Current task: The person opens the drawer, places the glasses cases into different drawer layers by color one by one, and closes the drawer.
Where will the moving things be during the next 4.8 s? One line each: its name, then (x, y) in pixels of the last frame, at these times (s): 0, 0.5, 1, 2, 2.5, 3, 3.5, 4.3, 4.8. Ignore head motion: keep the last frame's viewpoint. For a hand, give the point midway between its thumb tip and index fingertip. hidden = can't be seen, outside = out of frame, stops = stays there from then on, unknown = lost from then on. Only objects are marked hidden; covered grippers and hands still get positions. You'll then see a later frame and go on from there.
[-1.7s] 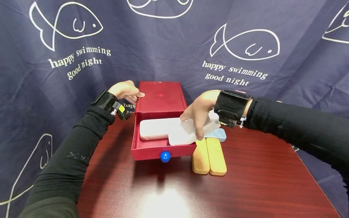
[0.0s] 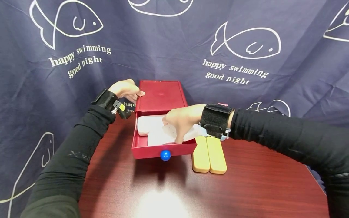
white glasses case: (174, 134) (174, 134) (170, 135) (163, 138) stops
right hand: (169, 137) (168, 135) (165, 136) (156, 136) (156, 136) (156, 141) (161, 158) (162, 159) (160, 154)

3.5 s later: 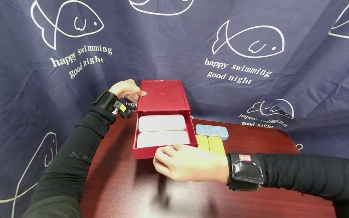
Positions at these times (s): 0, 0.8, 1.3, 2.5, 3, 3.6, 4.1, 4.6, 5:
red drawer with blue knob: (165, 138) (165, 138) (166, 136) (164, 121) (164, 118) stops
right hand: (161, 159) (163, 160) (160, 155) (156, 128) (155, 124) (155, 124) (156, 124) (159, 127) (158, 137)

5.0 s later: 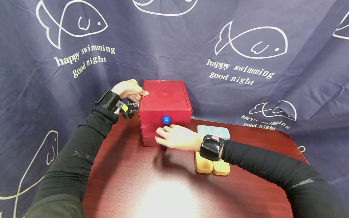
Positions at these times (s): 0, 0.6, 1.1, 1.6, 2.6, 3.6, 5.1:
red drawer with blue knob: (165, 131) (165, 131) (165, 131) (165, 135) (166, 147) (166, 152) (166, 153)
right hand: (160, 137) (159, 134) (158, 133) (157, 140) (160, 170) (160, 184) (192, 140)

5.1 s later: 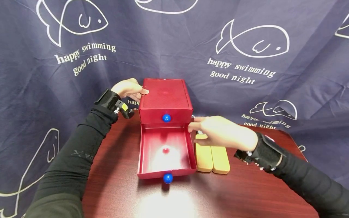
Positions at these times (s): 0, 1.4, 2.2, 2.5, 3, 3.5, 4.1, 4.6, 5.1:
light blue glasses case: hidden (213, 130) (213, 131) (213, 131) (213, 130) (216, 130) (216, 129) (215, 118) (220, 103)
right hand: (193, 139) (218, 134) (217, 133) (216, 135) (218, 134) (222, 134) (221, 134) (216, 121) (222, 107)

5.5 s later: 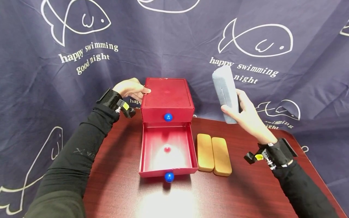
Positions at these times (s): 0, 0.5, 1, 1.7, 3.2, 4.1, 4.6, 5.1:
light blue glasses case: (226, 94) (216, 99) (200, 121) (189, 134) (171, 140) (165, 140) stops
right hand: (225, 99) (214, 107) (202, 127) (192, 137) (172, 143) (167, 143) (170, 143) (170, 144)

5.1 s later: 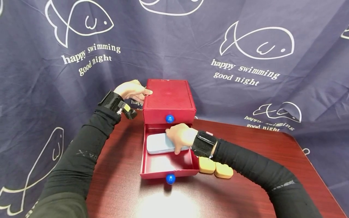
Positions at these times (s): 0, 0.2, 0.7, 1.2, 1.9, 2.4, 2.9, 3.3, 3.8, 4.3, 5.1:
right hand: (172, 146) (172, 147) (170, 148) (170, 148) (171, 146) (170, 164) (165, 187) (167, 188) (165, 185) (162, 182) (163, 173)

